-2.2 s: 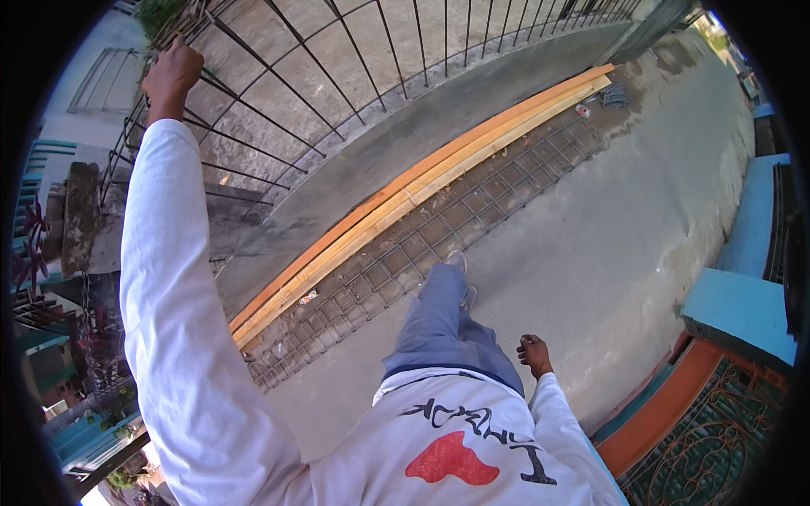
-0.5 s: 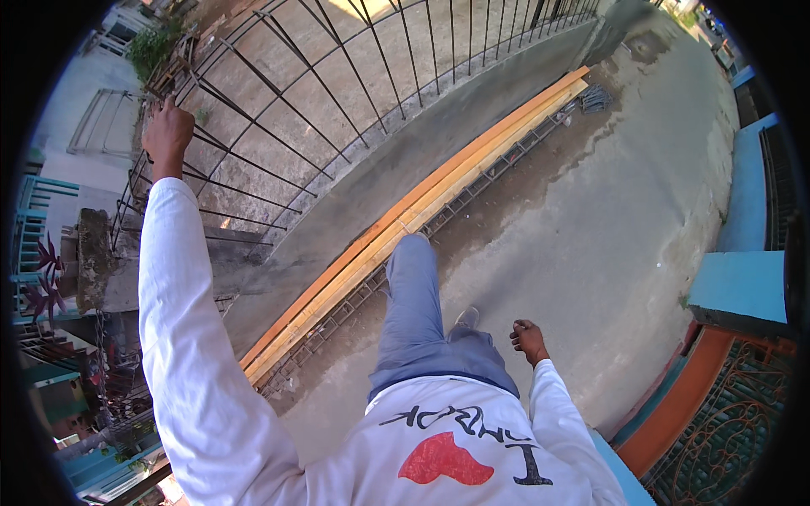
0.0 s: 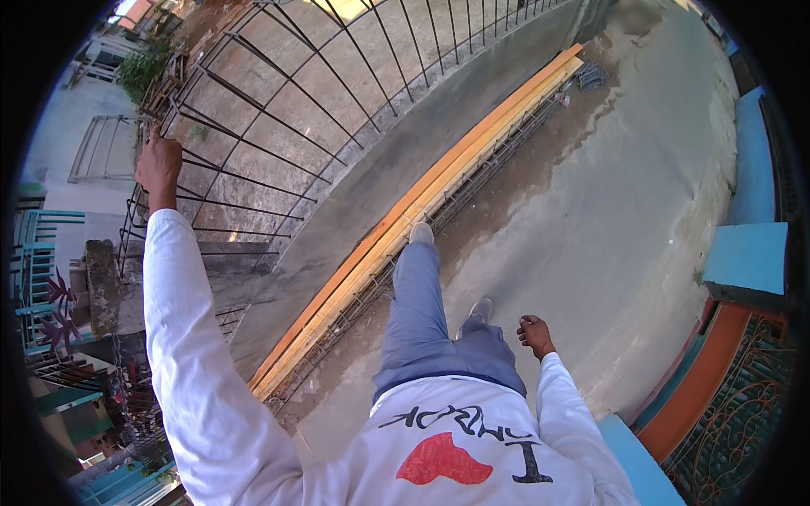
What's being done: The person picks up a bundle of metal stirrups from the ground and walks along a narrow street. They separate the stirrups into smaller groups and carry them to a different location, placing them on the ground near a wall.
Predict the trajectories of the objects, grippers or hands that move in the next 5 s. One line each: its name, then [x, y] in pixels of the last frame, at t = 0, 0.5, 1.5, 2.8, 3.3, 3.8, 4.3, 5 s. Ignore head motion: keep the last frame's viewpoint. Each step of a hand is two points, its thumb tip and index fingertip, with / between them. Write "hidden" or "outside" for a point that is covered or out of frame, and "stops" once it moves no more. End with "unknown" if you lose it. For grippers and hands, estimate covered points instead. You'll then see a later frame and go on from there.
left hand: [166, 144]/[158, 125] [164, 142]/[157, 126] [164, 142]/[157, 128] [159, 145]/[159, 131] [164, 146]/[162, 138] [164, 138]/[163, 131] [162, 140]/[161, 133] [169, 159]/[161, 156]
right hand: [521, 321]/[519, 320] [517, 328]/[516, 327] [517, 333]/[516, 333] [515, 325]/[515, 325] [516, 317]/[516, 317] [514, 320]/[514, 319] [517, 310]/[517, 310] [524, 266]/[522, 271]

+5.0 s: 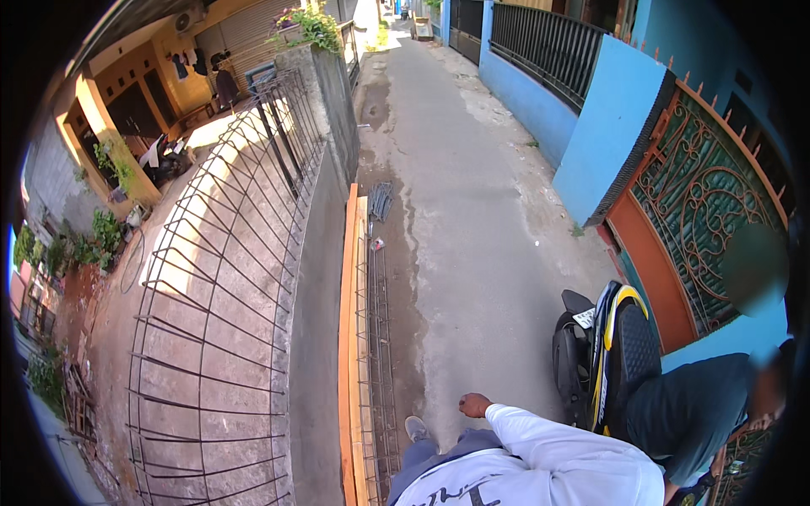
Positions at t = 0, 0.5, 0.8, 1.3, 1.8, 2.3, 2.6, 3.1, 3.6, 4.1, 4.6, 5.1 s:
left hand: outside outside outside [390, 472]/[383, 477] [384, 461]/[398, 469] [369, 393]/[369, 397] [399, 329]/[398, 335] [377, 312]/[380, 318] [346, 212]/[350, 219] [391, 234]/[388, 238] [366, 172]/[362, 177] [301, 101]/[294, 95]
right hand: [460, 407]/[462, 409] [459, 387]/[459, 387] [455, 371]/[453, 370] [442, 315]/[437, 314] [444, 339]/[445, 340] [497, 316]/[496, 321] [500, 266]/[500, 271] [466, 240]/[467, 245] [473, 217]/[472, 222] [467, 173]/[468, 178] [447, 155]/[448, 160] [448, 160]/[448, 163]

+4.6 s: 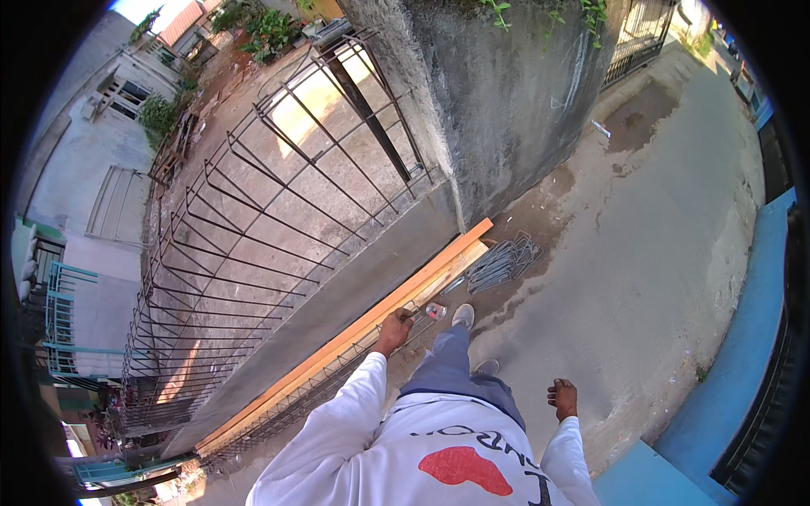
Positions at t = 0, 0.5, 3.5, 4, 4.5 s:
left hand: [412, 320]/[409, 315] [357, 145]/[343, 126] unknown
right hand: [556, 380]/[553, 381] [547, 385]/[543, 387] [495, 280]/[497, 281] [488, 275]/[497, 280] [487, 275]/[492, 282]

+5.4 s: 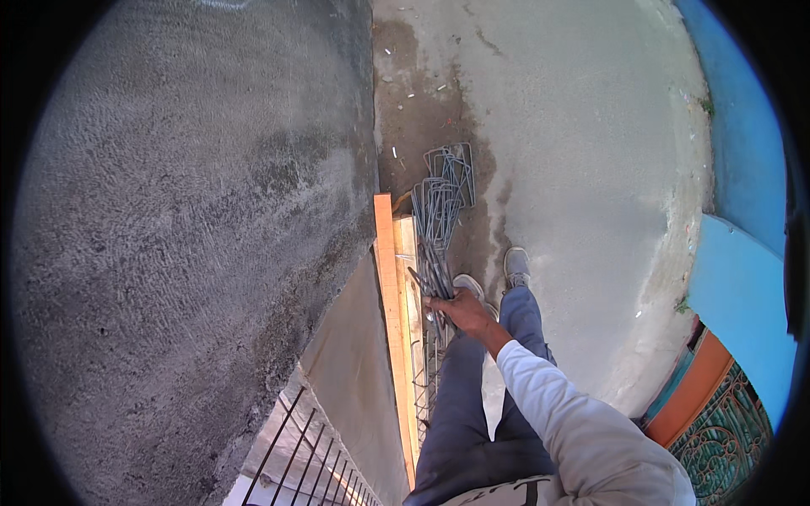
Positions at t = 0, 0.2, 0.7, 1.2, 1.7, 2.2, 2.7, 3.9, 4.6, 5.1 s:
bundle of metal stirrups: [435, 288] [448, 336] [462, 440] [452, 470] [432, 479] [416, 471] [412, 473] [380, 473] [379, 494] [378, 498]
smaller bundle of metal stirrups: hidden hidden hidden hidden hidden hidden hidden [421, 450] [458, 471] [461, 505]
left hand: [204, 493]/outside [206, 489]/outside outside [427, 471]/[446, 447] [412, 476]/[431, 460] [402, 469]/[407, 458] [397, 474]/[402, 465] [370, 469]/[373, 463] [374, 495]/[378, 481] [375, 503]/[378, 484]
right hand: [428, 302]/[432, 308] [437, 339]/[438, 342] [457, 424]/[455, 416] [440, 472]/[429, 452] [427, 475]/[424, 462] [441, 471]/[437, 455] [439, 461]/[440, 457] [458, 448]/[447, 432] [485, 486]/[471, 455] outside/[463, 499]

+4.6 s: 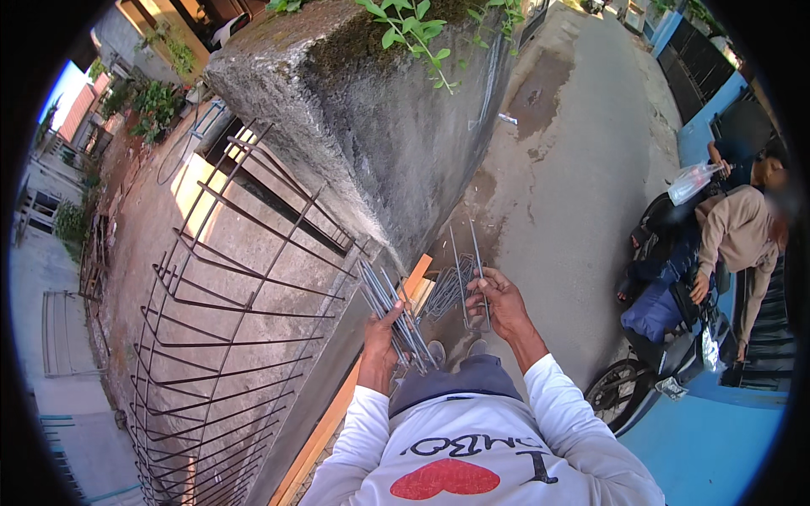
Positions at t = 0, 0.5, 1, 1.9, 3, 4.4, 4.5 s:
bundle of metal stirrups: [395, 316] [402, 307] [398, 320] [389, 330] [410, 346] [395, 361] [393, 362]
smaller bundle of metal stirrups: [471, 275] [468, 287] [453, 300] [449, 306] [472, 317] [435, 346] [434, 347]
left hand: [401, 304]/[403, 306] [409, 296]/[411, 296] [402, 301]/[406, 304] [401, 317]/[401, 319] [418, 329]/[419, 330] [410, 350]/[410, 347] [408, 350]/[408, 348]
right hand: [481, 281]/[477, 272] [472, 288]/[467, 290] [457, 294]/[452, 300] [451, 309]/[455, 306] [475, 316]/[474, 319] [444, 340]/[437, 348] [441, 341]/[435, 350]

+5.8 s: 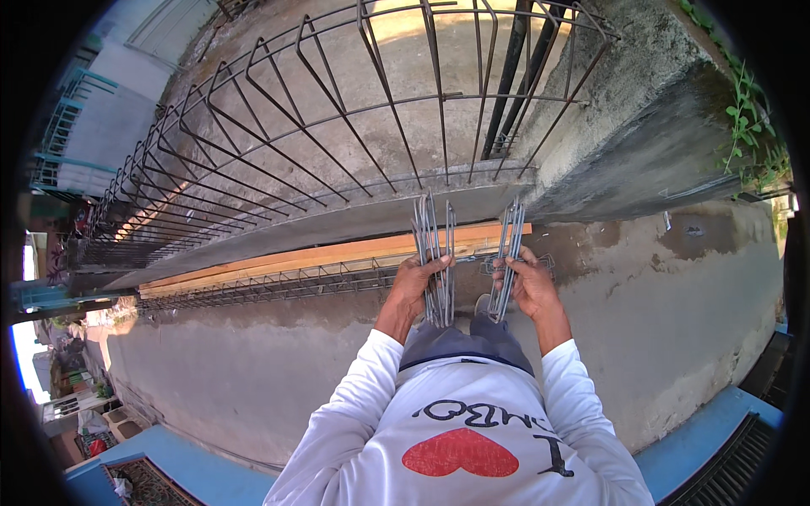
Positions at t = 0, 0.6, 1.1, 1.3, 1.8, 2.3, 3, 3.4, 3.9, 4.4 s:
bundle of metal stirrups: [434, 259] [465, 283] [418, 310] [402, 320] [404, 335] [424, 317] [440, 315] [435, 314] [451, 320] [420, 324]
smaller bundle of metal stirrups: [508, 258] [519, 235] [531, 253] [516, 260] [495, 269] [481, 310] [471, 321] [490, 292] [474, 303] [486, 283]
left hand: [446, 257]/[448, 258] [476, 288]/[476, 283] [440, 319]/[434, 302] [404, 301]/[407, 299] [400, 312]/[407, 309] [420, 295]/[426, 297] [443, 296]/[445, 298] [447, 301]/[447, 301] [462, 303]/[463, 303] [433, 315]/[428, 309]
right hand: [509, 258]/[507, 251] [516, 242]/[516, 234] [528, 248]/[532, 242] [521, 265]/[520, 255] [500, 284]/[499, 273] [489, 324]/[490, 314] [486, 340]/[484, 335] [485, 296]/[483, 295] [472, 311]/[467, 305] [488, 275]/[479, 276]

